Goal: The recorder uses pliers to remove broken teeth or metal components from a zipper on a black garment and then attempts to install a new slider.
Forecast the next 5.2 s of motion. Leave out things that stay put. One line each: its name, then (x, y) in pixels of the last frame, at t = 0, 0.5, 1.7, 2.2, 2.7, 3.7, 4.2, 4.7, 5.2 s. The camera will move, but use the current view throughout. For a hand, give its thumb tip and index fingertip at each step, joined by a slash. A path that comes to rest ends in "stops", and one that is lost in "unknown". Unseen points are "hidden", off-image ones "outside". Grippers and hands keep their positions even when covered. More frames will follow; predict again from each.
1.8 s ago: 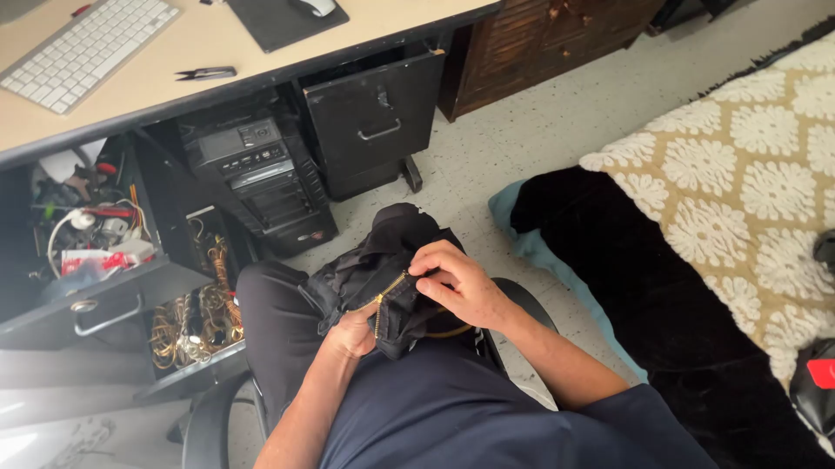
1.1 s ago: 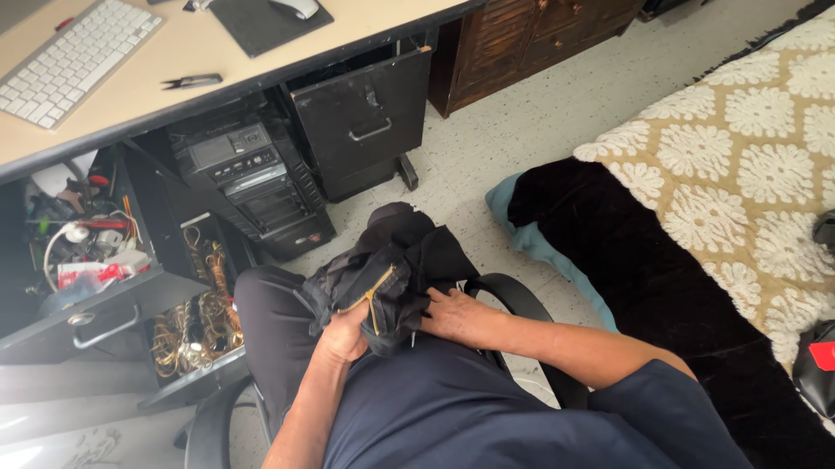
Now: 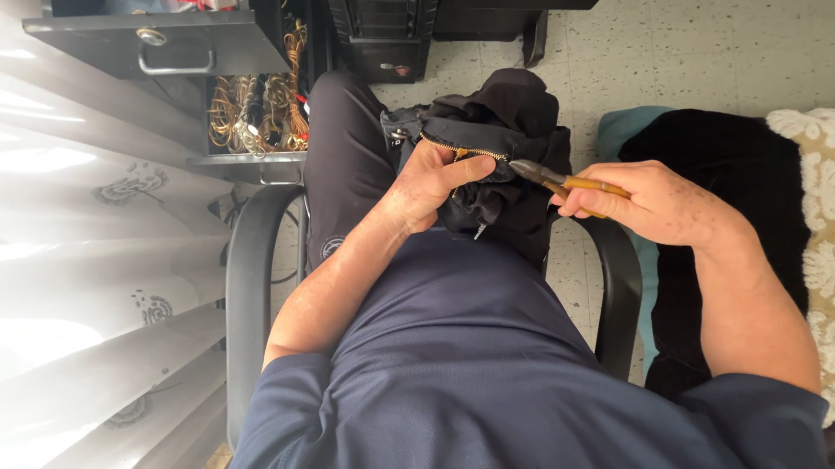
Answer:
yellow-handled pliers: (561, 182) (553, 175) (543, 175) (540, 178) (537, 185) (531, 191) (536, 189) (544, 181) (540, 184)
right hand: (581, 194)/(565, 202) (562, 197)/(558, 179) (553, 192)/(558, 193) (548, 200)/(571, 189) (552, 195)/(551, 215) (546, 203)/(550, 215) (548, 204)/(554, 219) (552, 202)/(580, 199) (550, 204)/(578, 199)

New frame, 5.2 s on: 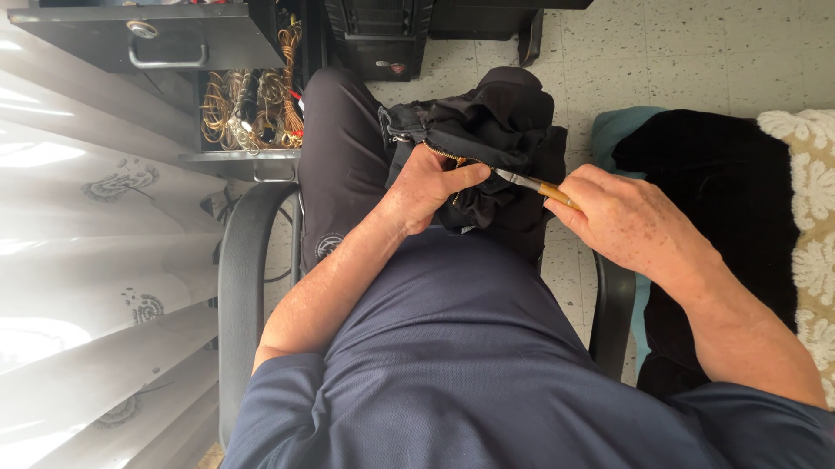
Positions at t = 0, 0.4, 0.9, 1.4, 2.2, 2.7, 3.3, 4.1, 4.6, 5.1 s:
yellow-handled pliers: (540, 188) (540, 186) (538, 181) (537, 175) (563, 178) (569, 183) (559, 193) (556, 185) (559, 186) (582, 141)
left hand: (484, 173)/(487, 161) (468, 162)/(484, 165) (431, 168)/(469, 170) (456, 161)/(467, 151) (492, 152)/(495, 140) (504, 167)/(518, 153) (499, 174)/(515, 157) (489, 163)/(497, 150) (481, 171)/(489, 160) (488, 172)/(499, 156)
right hand: (550, 207)/(578, 203) (551, 208)/(581, 202) (546, 199)/(571, 192) (546, 193)/(561, 180) (560, 191)/(569, 187) (566, 193)/(575, 184) (555, 207)/(557, 200) (559, 203)/(555, 195) (563, 206)/(562, 182) (563, 177)/(572, 154)

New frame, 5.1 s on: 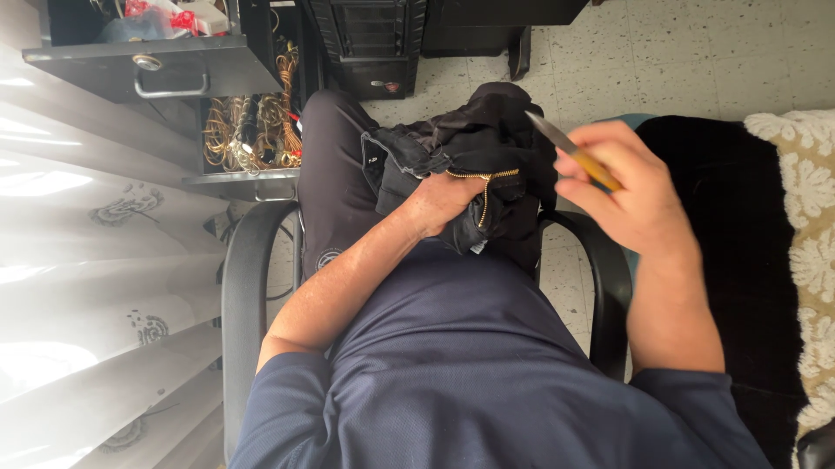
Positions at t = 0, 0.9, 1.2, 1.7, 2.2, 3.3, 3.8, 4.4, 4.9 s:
black garment with brass zipper: (467, 167) (465, 167) (466, 166) (468, 167) (472, 168) (485, 159) stops
yellow-handled pliers: (574, 151) (569, 132) (608, 125) (567, 141) (549, 171) (613, 155) (590, 163) (593, 157) (591, 151)
left hand: (486, 183)/(496, 167) (483, 167)/(494, 157) (475, 168)/(486, 155) (468, 174)/(480, 169) (496, 163)/(508, 150) (552, 153)/(563, 144) (554, 165)/(556, 160) (557, 160)/(560, 157) (530, 178)/(530, 165)
right hand: (557, 186)/(565, 163) (558, 156)/(548, 160) (620, 166)/(593, 165) (554, 171)/(562, 134) (523, 187)/(540, 159) (576, 174)/(599, 154) (555, 179)/(596, 152) (573, 167)/(599, 148) (552, 176)/(566, 158)

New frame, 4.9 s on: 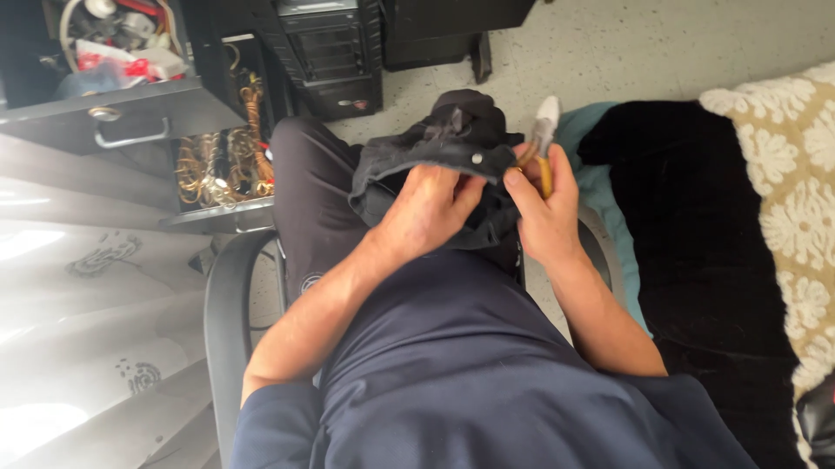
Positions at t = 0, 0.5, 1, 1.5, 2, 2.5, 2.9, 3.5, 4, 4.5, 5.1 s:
black garment with brass zipper: (437, 167) (416, 190) (428, 179) (427, 179) (428, 181) (443, 182) (443, 180) (440, 182) (432, 183) (434, 187) (439, 189)
yellow-handled pliers: (539, 146) (533, 156) (541, 153) (553, 155) (548, 143) (566, 164) (559, 165) (534, 143) (528, 146) (527, 151) (524, 169)
left hand: (481, 181)/(479, 168) (489, 208)/(489, 199) (498, 207)/(503, 197) (481, 223)/(484, 212) (490, 233)/(495, 214) (500, 233)/(506, 219) (499, 239)/(504, 221) (466, 186)/(460, 181) (455, 183)/(447, 178) (460, 186)/(453, 181) (465, 182)/(458, 180)
right hand: (506, 174)/(516, 155) (513, 177)/(511, 160) (515, 177)/(517, 162) (514, 187)/(517, 158) (532, 167)/(521, 147) (524, 193)/(539, 168) (527, 191)/(528, 172) (504, 176)/(500, 149) (493, 181)/(497, 149) (492, 186)/(498, 156) (501, 195)/(508, 176)

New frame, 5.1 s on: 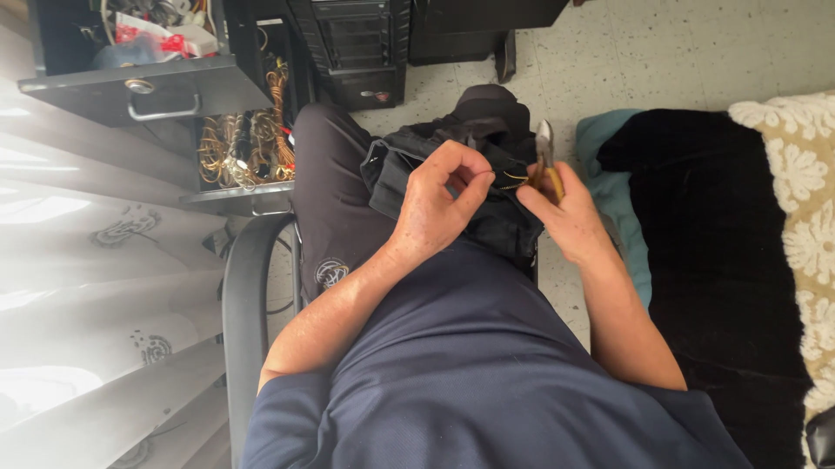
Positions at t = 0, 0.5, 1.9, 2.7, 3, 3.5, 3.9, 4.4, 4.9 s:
yellow-handled pliers: (545, 167) (588, 182) (609, 169) (598, 123) (590, 129) (546, 161) (532, 173) (538, 174) (543, 117)
tiny brass zipper piece: (494, 175) (521, 168) (532, 161) (510, 153) (508, 154) (481, 141) (470, 150) (475, 150) (497, 163)
left hand: (489, 175)/(482, 172) (514, 169)/(507, 169) (526, 170)/(523, 159) (500, 152)/(503, 150) (498, 156)/(502, 153) (465, 142)/(472, 145) (458, 151)/(465, 157) (467, 157)/(465, 150) (487, 167)/(481, 162)
right hand: (521, 192)/(529, 173) (536, 168)/(575, 148) (539, 164)/(581, 141) (543, 153)/(554, 128) (536, 161)/(550, 130) (537, 175)/(528, 155) (526, 187)/(533, 197) (522, 184)/(520, 182) (514, 163)/(517, 152)

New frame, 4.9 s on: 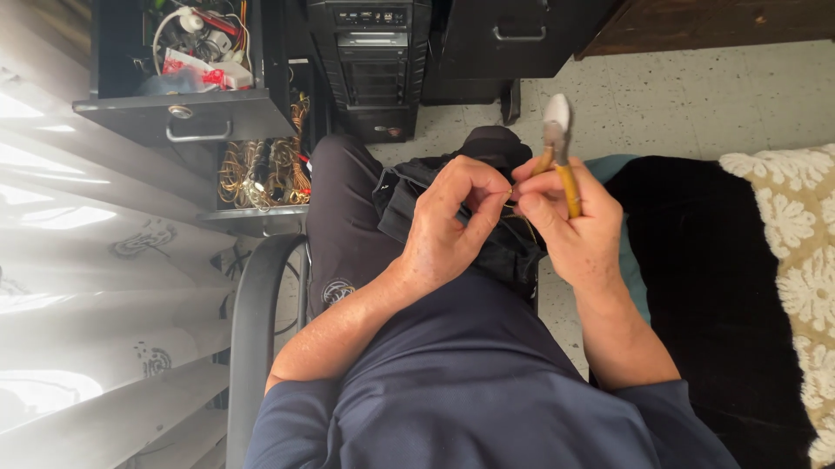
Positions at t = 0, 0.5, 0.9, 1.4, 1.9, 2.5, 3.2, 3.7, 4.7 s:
yellow-handled pliers: (556, 154) (543, 162) (564, 165) (574, 159) (577, 150) (570, 150) (567, 152) (566, 150) (564, 160)
tiny brass zipper piece: (511, 191) (522, 195) (543, 200) (547, 197) (552, 194) (548, 193) (547, 192) (544, 191) (534, 196)
left hand: (503, 195)/(498, 190) (524, 199)/(522, 192) (543, 205)/(545, 196) (546, 199)/(548, 190) (546, 199)/(542, 188) (544, 196)/(543, 187) (543, 197)/(542, 193) (539, 197)/(539, 191) (526, 201)/(526, 193)
right hand: (527, 193)/(530, 183) (528, 198)/(522, 192) (548, 200)/(539, 200) (555, 196)/(548, 199) (565, 191)/(553, 192) (562, 188)/(550, 188) (564, 190)/(545, 189) (558, 190)/(544, 191) (554, 190)/(535, 200)

